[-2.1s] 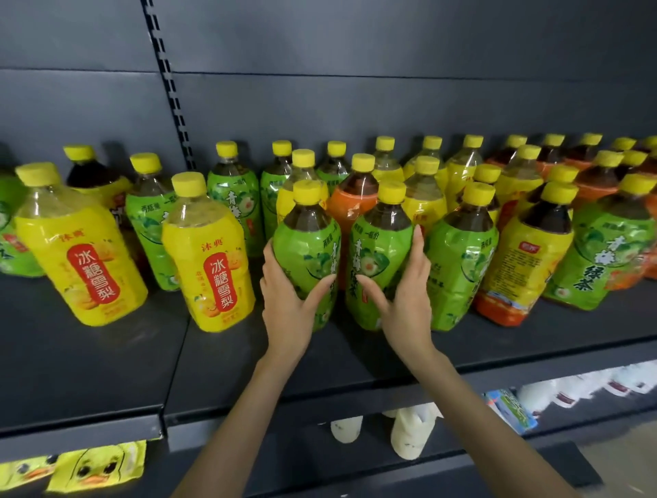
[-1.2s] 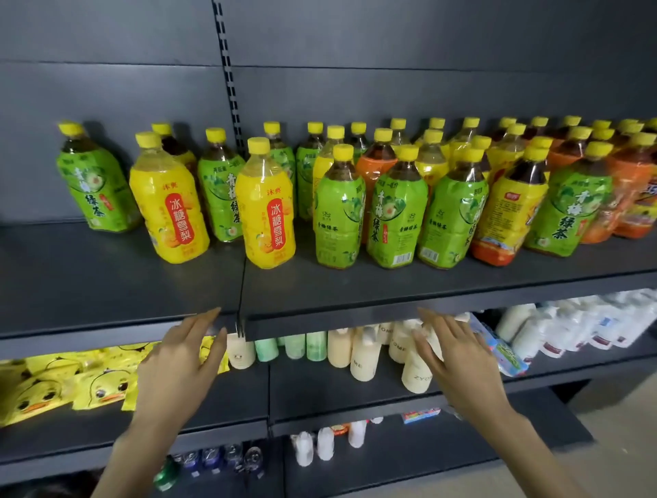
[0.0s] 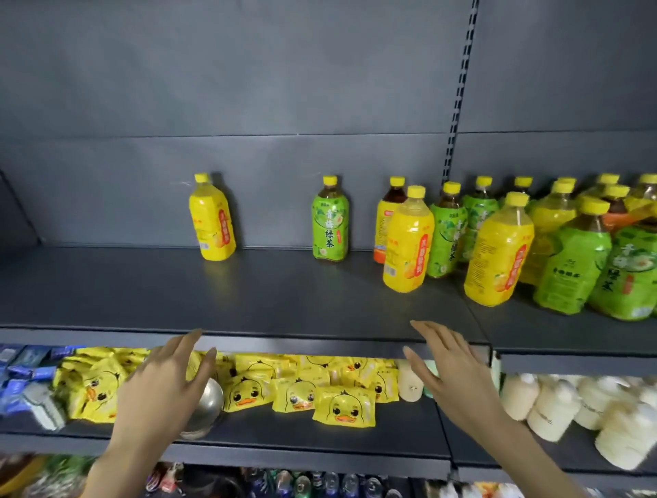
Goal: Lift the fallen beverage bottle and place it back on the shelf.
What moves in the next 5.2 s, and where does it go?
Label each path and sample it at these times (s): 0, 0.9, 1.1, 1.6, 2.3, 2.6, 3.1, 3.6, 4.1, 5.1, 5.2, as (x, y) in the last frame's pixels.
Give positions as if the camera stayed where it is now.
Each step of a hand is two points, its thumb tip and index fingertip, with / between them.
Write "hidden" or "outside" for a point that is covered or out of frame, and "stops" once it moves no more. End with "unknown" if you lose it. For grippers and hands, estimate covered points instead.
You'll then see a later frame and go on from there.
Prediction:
yellow pear drink bottle: (211, 219) (205, 208) (206, 209) (210, 220) (207, 235) (235, 254) (335, 295) (501, 281) (639, 271) outside outside
green tea bottle: (330, 221) (327, 220) (329, 221) (304, 237) (301, 257) (316, 279) (462, 348) outside outside outside outside
left hand: (212, 358)/(202, 339) (216, 224)/(185, 194) (225, 213)/(193, 188) (215, 232)/(209, 203) (219, 251)/(206, 220) (243, 257)/(233, 231) (336, 297)/(325, 261) (517, 285)/(482, 243) outside/(608, 237) outside outside
right hand: (407, 344)/(411, 326) (310, 218)/(339, 189) (307, 212)/(338, 189) (282, 234)/(311, 201) (274, 255)/(316, 221) (287, 274)/(332, 235) (437, 344)/(492, 286) (633, 347)/outside outside outside outside

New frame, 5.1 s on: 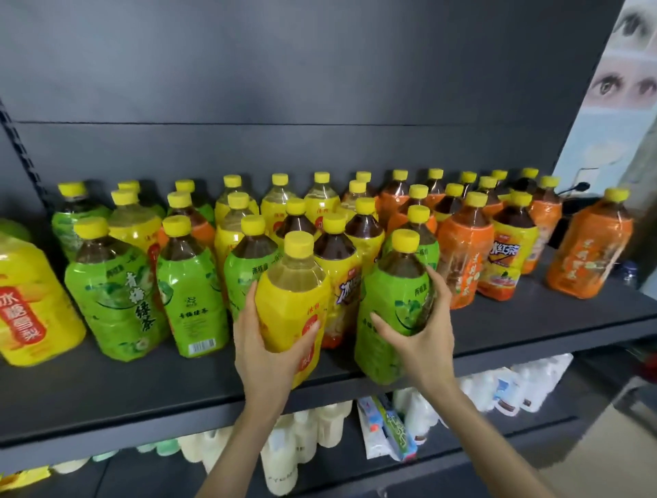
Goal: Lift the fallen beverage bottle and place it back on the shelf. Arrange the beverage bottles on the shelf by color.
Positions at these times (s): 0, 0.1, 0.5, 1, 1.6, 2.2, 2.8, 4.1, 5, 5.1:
yellow pear drink bottle: (293, 310) (289, 304) (279, 294) stops
green tea bottle: (394, 310) (384, 300) (378, 284) stops
green tea bottle: outside outside outside outside outside outside outside outside (31, 258) (32, 259)
left hand: (319, 322)/(252, 273) (316, 316)/(249, 273) (293, 298)/(254, 265) (280, 316)/(248, 277) outside/(66, 490) outside outside outside outside outside
right hand: (371, 316)/(421, 264) (363, 305)/(413, 256) (357, 289)/(407, 247) (375, 320)/(410, 275) (375, 417)/(374, 379) outside/(125, 482) outside outside (27, 217)/(51, 198) (32, 218)/(51, 199)

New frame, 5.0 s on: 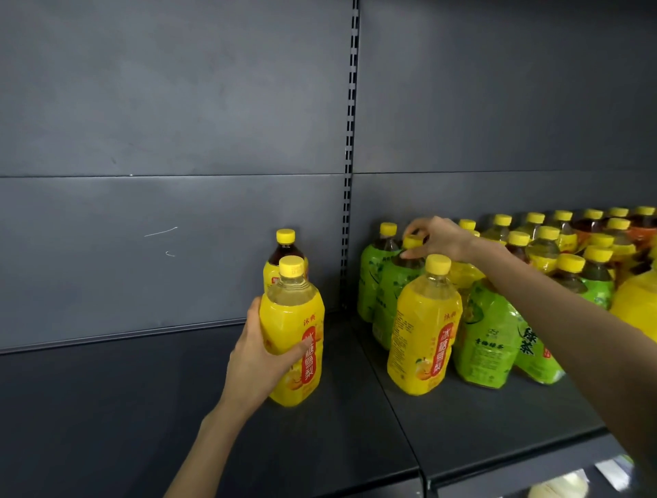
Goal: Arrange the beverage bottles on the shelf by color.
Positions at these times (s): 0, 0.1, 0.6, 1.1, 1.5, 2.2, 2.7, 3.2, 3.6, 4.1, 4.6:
yellow pear drink bottle: (292, 333) (292, 333) (308, 342) (321, 353) (341, 352) (375, 362) (526, 366) (566, 356) (567, 355) (568, 356) (575, 358)
iced black tea bottle with yellow and red label: (281, 263) (281, 263) (281, 263) (281, 263) (281, 263) (283, 308) (283, 329) (306, 342) (419, 364) (518, 379) (526, 379)
green tea bottle: (398, 293) (398, 293) (400, 266) stops
left hand: (314, 341)/(270, 292) (314, 342)/(270, 295) (330, 355)/(284, 310) (316, 356)/(304, 315) (290, 275)/(251, 243) (297, 304)/(263, 270) (302, 323)/(255, 297) (330, 337)/(268, 303) (421, 365)/(380, 316) (537, 389)/(464, 324) (533, 384)/(460, 321)
right hand: (400, 256)/(403, 238) (402, 257)/(403, 240) (349, 256)/(340, 240) (298, 347)/(319, 283) (321, 341)/(350, 281) (359, 356)/(397, 299) (525, 356)/(555, 304) (560, 344)/(606, 303) (555, 348)/(604, 305) (555, 356)/(611, 306) (564, 356)/(620, 308)

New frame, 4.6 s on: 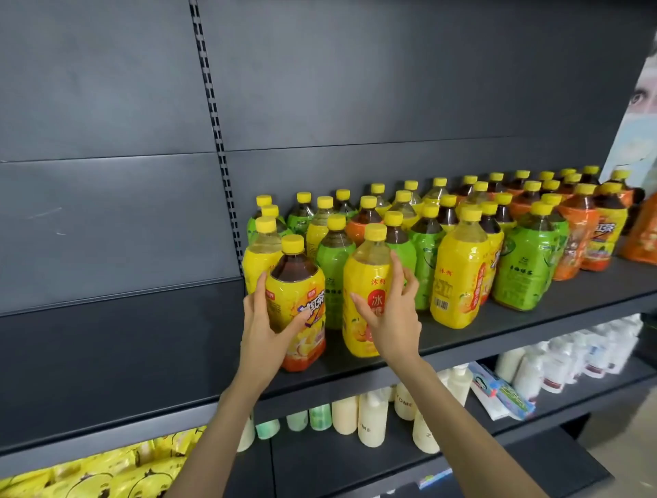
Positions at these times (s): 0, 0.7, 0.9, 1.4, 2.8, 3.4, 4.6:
yellow pear drink bottle: (370, 293) (379, 290) (379, 290) (379, 290) (379, 290) (383, 292) (370, 296)
iced black tea bottle with yellow and red label: (296, 305) (324, 293) (320, 290) (314, 289) (308, 300) stops
yellow pear drink bottle: (320, 228) (320, 228) (320, 228) (325, 230) (537, 152) (536, 270) (511, 269)
left hand: (311, 311)/(265, 267) (324, 255)/(297, 232) (318, 253)/(294, 232) (316, 253)/(297, 234) (547, 190)/(491, 124) (414, 259)/(362, 219) (405, 293)/(357, 245)
right hand: (352, 290)/(395, 249) (350, 203)/(341, 190) (328, 202)/(322, 185) (317, 215)/(316, 204) (512, 179)/(560, 106) (525, 262)/(552, 226) (389, 251)/(397, 214)

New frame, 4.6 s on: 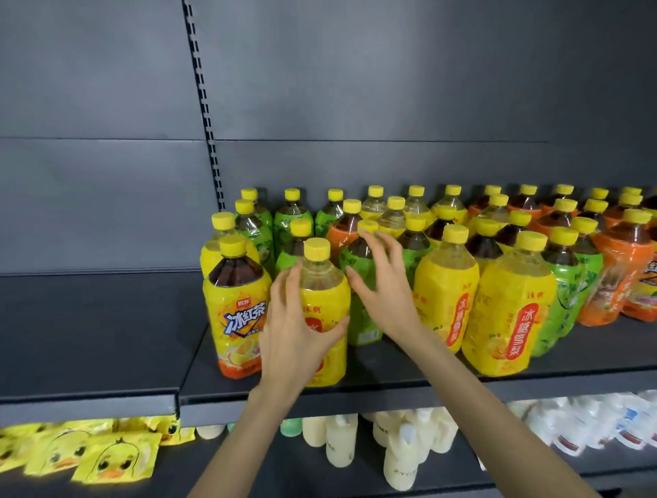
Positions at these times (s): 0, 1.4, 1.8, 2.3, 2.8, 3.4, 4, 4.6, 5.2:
green tea bottle: (293, 255) (292, 272) (295, 255) (291, 246) (288, 227) stops
green tea bottle: (361, 287) (361, 287) (361, 287) (361, 287) (361, 287) (369, 298) (377, 305) (383, 305) (384, 307)
yellow pear drink bottle: (318, 313) (229, 336) (226, 334) (224, 327) (259, 328) (309, 299) (301, 273) stops
orange jasmine tea bottle: (345, 232) (345, 232) (345, 232) (345, 232) (345, 232) (345, 232) (345, 232) (350, 256) (356, 248)
left hand: (353, 317)/(302, 256) (267, 341)/(203, 277) (269, 338)/(204, 275) (269, 337)/(205, 274) (304, 338)/(249, 269) (347, 304)/(293, 246) (348, 261)/(329, 212) (360, 209)/(346, 199) (373, 199)/(357, 188)
right hand: (347, 266)/(363, 225) (284, 290)/(325, 244) (280, 273)/(324, 244) (285, 272)/(318, 234) (338, 281)/(337, 256) (357, 297)/(389, 248) (360, 313)/(404, 262) (363, 316)/(409, 267) (363, 315)/(408, 266)

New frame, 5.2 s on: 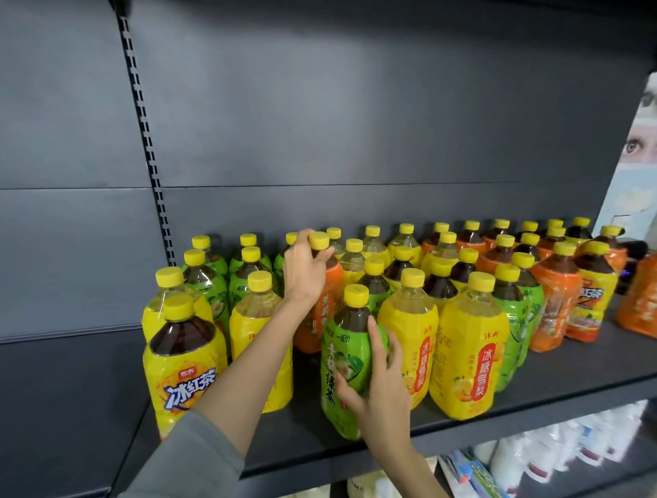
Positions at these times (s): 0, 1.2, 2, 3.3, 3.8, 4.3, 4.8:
green tea bottle: (350, 365) (334, 353) (302, 298) (292, 290) stops
iced black tea bottle with yellow and red label: (185, 368) (185, 368) (185, 368) (185, 368) (185, 374) (204, 380) (205, 385)
orange jasmine tea bottle: (318, 296) (218, 384) (262, 383) (261, 380) (288, 371) (295, 366) (313, 390)
left hand: (332, 245)/(315, 234) (207, 312)/(202, 281) (271, 324)/(269, 294) (180, 364)/(106, 342) (218, 395)/(149, 353) (239, 404)/(186, 360) (236, 410)/(182, 362)
right hand: (328, 372)/(371, 317) (322, 361)/(359, 309) (308, 319)/(322, 271) (230, 419)/(287, 333) (271, 398)/(317, 322) (265, 397)/(328, 329) (277, 428)/(355, 341)

